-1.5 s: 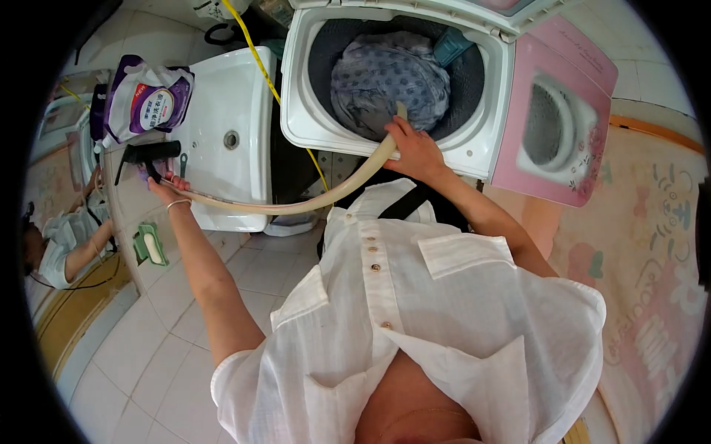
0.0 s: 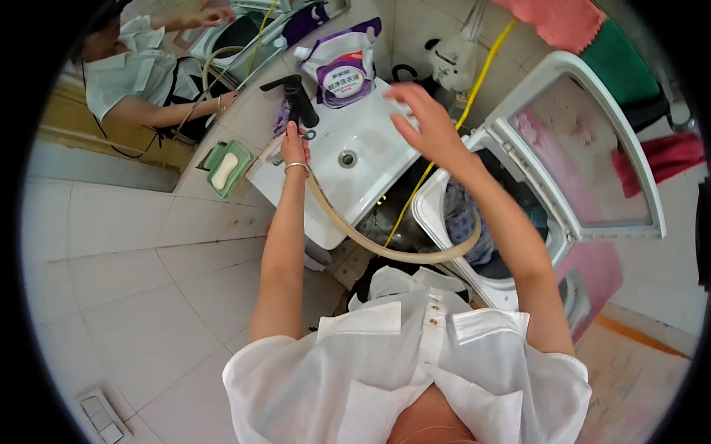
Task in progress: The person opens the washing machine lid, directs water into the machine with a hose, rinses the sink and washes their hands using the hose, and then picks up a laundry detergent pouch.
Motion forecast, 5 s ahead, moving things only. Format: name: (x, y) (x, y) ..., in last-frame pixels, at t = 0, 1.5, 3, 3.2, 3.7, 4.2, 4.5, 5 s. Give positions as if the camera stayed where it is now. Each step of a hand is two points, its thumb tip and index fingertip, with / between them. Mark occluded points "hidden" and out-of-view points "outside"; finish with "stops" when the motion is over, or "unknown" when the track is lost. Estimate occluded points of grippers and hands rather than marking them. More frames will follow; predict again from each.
beige rubber hose: (378, 250) (368, 250) (363, 242) (366, 244) (381, 250) stops
purple and white detergent pouch: (341, 69) (341, 69) (347, 72) (347, 74) (508, 167) (577, 311) (572, 305) (564, 297)
right hand: (398, 117)/(391, 97) (294, 52)/(288, 53) (364, 31)/(370, 35) (369, 37)/(374, 42) (589, 156)/(589, 163) (622, 320)/(619, 329) (611, 298)/(609, 312) (592, 266)/(594, 282)

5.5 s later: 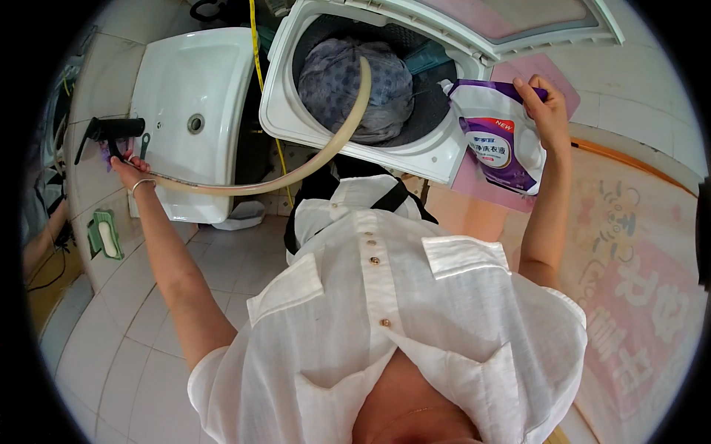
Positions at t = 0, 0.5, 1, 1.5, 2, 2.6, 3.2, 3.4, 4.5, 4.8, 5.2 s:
beige rubber hose: (272, 184) (270, 184) (262, 188) (257, 190) (262, 188) (268, 187) (287, 179) (289, 179) (315, 150) (272, 180) (250, 193)
purple and white detergent pouch: (498, 135) (525, 128) (535, 97) (544, 102) (541, 110) (538, 94) stops
right hand: (517, 82)/(532, 103) (598, 121)/(596, 141) (612, 121)/(608, 133) (617, 114)/(613, 122) (623, 138)/(619, 138) (442, 63)/(440, 57) (347, 54)/(343, 55) (347, 57)/(344, 59) (447, 59)/(451, 61) (381, 65)/(395, 56) (298, 67)/(309, 61)

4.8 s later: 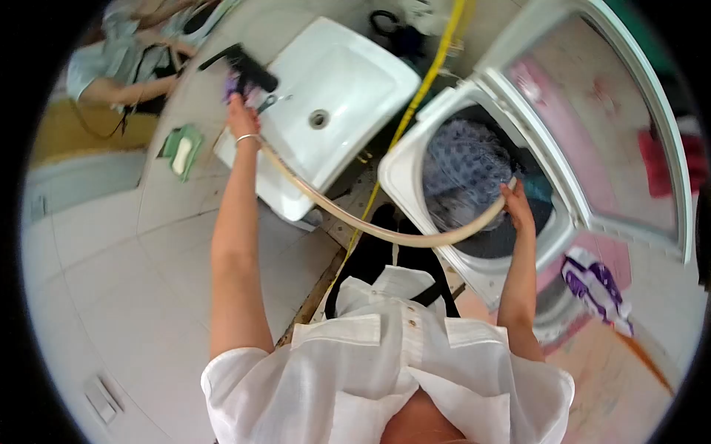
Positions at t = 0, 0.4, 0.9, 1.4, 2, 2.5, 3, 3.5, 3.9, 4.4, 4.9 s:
beige rubber hose: (362, 225) (340, 226) (301, 204) (302, 204) (312, 210) (304, 204) (309, 205) (303, 198) (305, 200) (331, 214) (344, 220)
right hand: (502, 183)/(515, 178) (442, 146)/(452, 145) (296, 73)/(302, 41) (325, 121)/(323, 93) (293, 104)/(287, 91) (307, 112)/(293, 105) (322, 102)/(307, 86) (288, 70)/(287, 48) (281, 79)/(270, 64) (300, 79)/(294, 64) (308, 130)/(306, 125)

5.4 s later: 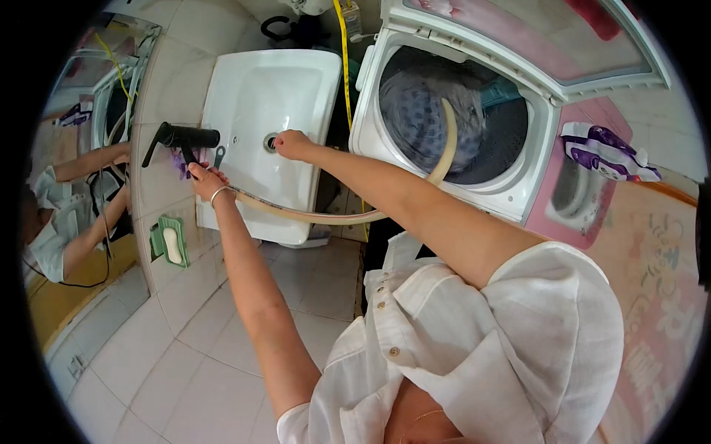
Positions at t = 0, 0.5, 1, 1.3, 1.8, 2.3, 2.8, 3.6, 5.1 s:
beige rubber hose: (347, 220) (340, 219) (356, 212) (357, 214) (330, 196) (310, 218) (282, 219) (285, 206) (315, 213)
black faucet: (183, 137) (183, 137) (191, 150) (175, 144) (179, 145) (179, 145) (181, 140) (180, 140) (185, 143)
left hand: (190, 163)/(207, 165) (192, 163)/(210, 167) (195, 157)/(209, 158) (199, 153)/(213, 159) (200, 164)/(205, 172) (170, 166)/(169, 171) (155, 173)/(155, 176) (155, 149)/(157, 151) (170, 155)/(163, 159)
right hand: (277, 145)/(279, 150) (258, 137)/(256, 134) (148, 171)/(142, 168) (171, 144)/(168, 146) (222, 162)/(216, 171) (216, 159)/(213, 168) (204, 165)/(200, 173) (221, 139)/(217, 141) (250, 91)/(251, 92)

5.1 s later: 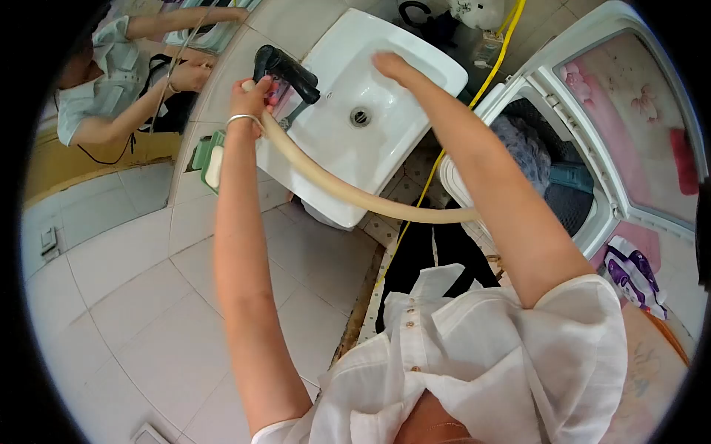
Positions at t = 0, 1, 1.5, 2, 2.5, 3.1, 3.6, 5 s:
beige rubber hose: (372, 203) (366, 205) (373, 260) (350, 127) (357, 113) stops
purple and white detergent pouch: (633, 274) (633, 274) (633, 274) (633, 274) (633, 274) (635, 272) (636, 278) (327, 31)
small white cap: hidden hidden hidden hidden hidden hidden (322, 113) (264, 88)
left hand: (268, 76)/(256, 76) (101, 123)/(105, 109) (81, 252)/(77, 240) (245, 232)/(242, 229) (284, 208)/(293, 203) (433, 149)/(424, 138) (333, 115)/(325, 106) (271, 87)/(264, 83)
right hand: (370, 57)/(370, 58) (472, 236)/(471, 215) (447, 306)/(457, 278) (369, 139)/(357, 123) (530, 192)/(526, 170) (661, 308)/(668, 305) (671, 296)/(669, 301) (278, 14)/(285, 3)

